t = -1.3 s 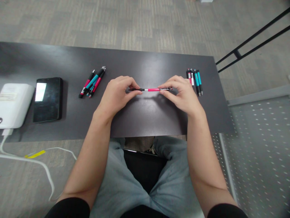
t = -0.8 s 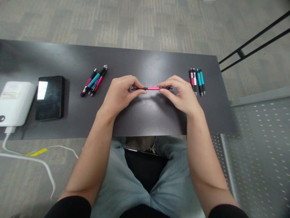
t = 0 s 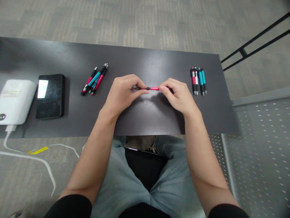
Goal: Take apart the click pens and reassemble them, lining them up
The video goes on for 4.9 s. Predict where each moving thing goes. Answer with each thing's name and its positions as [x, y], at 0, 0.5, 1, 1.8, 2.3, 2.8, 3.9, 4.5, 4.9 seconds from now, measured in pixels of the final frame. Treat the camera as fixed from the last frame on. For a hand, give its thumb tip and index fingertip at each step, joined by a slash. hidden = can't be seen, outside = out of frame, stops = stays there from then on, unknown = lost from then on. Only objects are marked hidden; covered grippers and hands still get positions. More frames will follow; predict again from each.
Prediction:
red click pen: [153, 88] [153, 90] [153, 91] [156, 88] [156, 87] [157, 87] [185, 85] [183, 87] [182, 84]
left hand: [151, 90]/[143, 92] [153, 92]/[143, 93] [151, 92]/[144, 93] [149, 91]/[143, 83] [146, 85]/[142, 90] [143, 86]/[142, 91] [152, 77]/[146, 84] [155, 82]/[148, 87] [160, 88]/[152, 91]
right hand: [156, 87]/[156, 92] [152, 92]/[154, 92] [151, 92]/[151, 95] [154, 90]/[155, 91] [155, 88]/[154, 89] [155, 87]/[154, 90] [215, 71]/[179, 68] [204, 73]/[164, 74] [195, 76]/[155, 78]

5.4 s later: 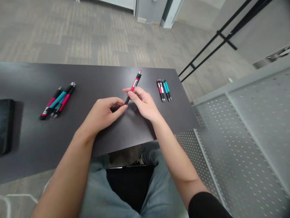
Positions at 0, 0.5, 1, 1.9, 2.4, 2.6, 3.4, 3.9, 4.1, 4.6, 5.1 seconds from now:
red click pen: [134, 86] [159, 86] [154, 87] [155, 88] [157, 87] [157, 87] [157, 91] [156, 89] stops
teal click pen (barrel): [58, 100] [58, 100] [58, 100] [58, 100] [58, 100] [58, 100] [58, 100] [60, 96] [60, 98] [57, 82] [108, 96]
left hand: [128, 107]/[127, 109] [128, 110]/[124, 98] [127, 110]/[127, 107] [124, 107]/[124, 107] [124, 108]/[123, 107] [124, 108]/[123, 107] [119, 103]/[119, 105] [72, 94]/[71, 92] [66, 97]/[63, 98] [80, 85]/[78, 91] [125, 101]/[117, 96]
right hand: [123, 91]/[119, 91] [155, 91]/[159, 86] [154, 92]/[156, 93] [157, 93]/[157, 94] [158, 93]/[158, 94] [159, 93]/[160, 94] [163, 90]/[162, 90] [146, 92]/[147, 92] [135, 94]/[136, 95] [114, 104]/[118, 101] [132, 81]/[129, 86]

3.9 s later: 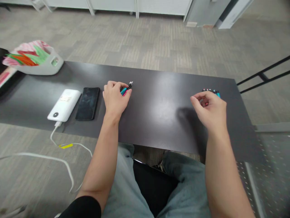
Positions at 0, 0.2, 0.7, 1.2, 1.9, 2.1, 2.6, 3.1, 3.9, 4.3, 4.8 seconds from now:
teal click pen (barrel): [124, 91] [122, 93] [135, 82] [173, 99] [219, 109] [218, 110] [214, 113] [211, 113] [217, 112] [194, 110] [184, 105]
left hand: [128, 90]/[128, 89] [124, 92]/[122, 92] [142, 85]/[136, 89] [178, 106]/[167, 99] [163, 96]/[161, 97] [163, 97]/[162, 98] [168, 99]/[164, 100] [181, 108]/[172, 112] [175, 99]/[169, 108] [183, 117]/[176, 114] [174, 92]/[173, 93]
right hand: [193, 100]/[194, 101] [180, 101]/[181, 101] [159, 106]/[162, 104] [190, 89]/[180, 92] [245, 98]/[225, 107] [245, 98]/[222, 106] [235, 95]/[212, 107] [232, 97]/[209, 108] [249, 103]/[226, 106] [234, 93]/[204, 107] [178, 99]/[177, 111]

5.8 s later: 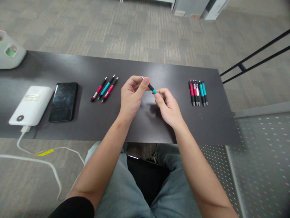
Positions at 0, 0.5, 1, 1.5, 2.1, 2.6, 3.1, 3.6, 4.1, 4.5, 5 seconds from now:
teal click pen (barrel): [155, 93] [158, 94] [161, 95] [168, 98] [177, 97] [175, 97] [173, 100] [172, 100] [173, 100] [170, 100] [168, 101]
black pen grip with silver tip: hidden hidden hidden [149, 84] [140, 82] [150, 95] [147, 97] [145, 104] [145, 103] [141, 98] [142, 98]
small pen spring: hidden hidden hidden [155, 89] [164, 90] [163, 92] [161, 97] [159, 98] [160, 97] [157, 99] [156, 100]
white ink refill: hidden hidden hidden [158, 91] [166, 91] [165, 93] [163, 98] [161, 98] [162, 98] [159, 99] [158, 100]
left hand: [150, 77]/[146, 83] [155, 79]/[148, 85] [154, 77]/[145, 88] [147, 71]/[141, 81] [140, 72]/[139, 78] [149, 87]/[146, 85] [146, 100]/[146, 97] [140, 96]/[143, 96] [139, 103]/[143, 100] [140, 101]/[136, 104] [142, 102]/[135, 105]
right hand: [153, 92]/[155, 98] [157, 91]/[156, 100] [153, 92]/[157, 97] [158, 94]/[158, 98] [166, 93]/[165, 96] [165, 95]/[165, 99] [164, 99]/[163, 103] [162, 99]/[162, 103] [163, 99]/[163, 102] [161, 100]/[161, 104] [159, 101]/[160, 105]

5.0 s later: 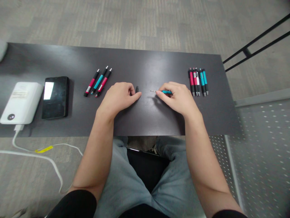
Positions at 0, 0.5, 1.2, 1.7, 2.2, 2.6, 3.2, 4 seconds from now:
teal click pen (barrel): [166, 92] [164, 93] [169, 91] [168, 91] [168, 91] [168, 91] [164, 93] [176, 88]
small pen spring: [153, 91] [151, 92] [139, 90] [140, 91] stops
white ink refill: [156, 91] [153, 92] [157, 89] [156, 89] [157, 88] [157, 89] [151, 92] [153, 83]
left hand: [139, 95]/[131, 98] [148, 92]/[148, 94] [136, 90]/[139, 89] [137, 90]/[139, 91] [139, 94]/[139, 91] [137, 94]/[138, 92] [150, 95]/[149, 89] [139, 82]/[139, 84]
right hand: [157, 92]/[158, 97] [153, 93]/[155, 97] [159, 90]/[159, 94] [158, 90]/[158, 94] [158, 90]/[159, 94] [157, 90]/[159, 94] [153, 93]/[154, 96] [163, 87]/[164, 91]

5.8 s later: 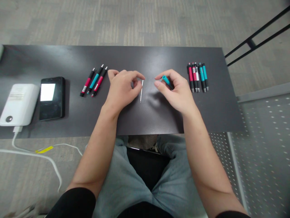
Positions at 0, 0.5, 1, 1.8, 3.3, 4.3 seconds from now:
teal click pen (barrel): [167, 81] [151, 91] [155, 82] [162, 95] [158, 86] [172, 83]
right hand: [152, 83]/[152, 82] [141, 96]/[141, 86] [140, 90]/[141, 81] [131, 105]/[143, 59] [155, 79]/[152, 83] [175, 62]/[172, 68]

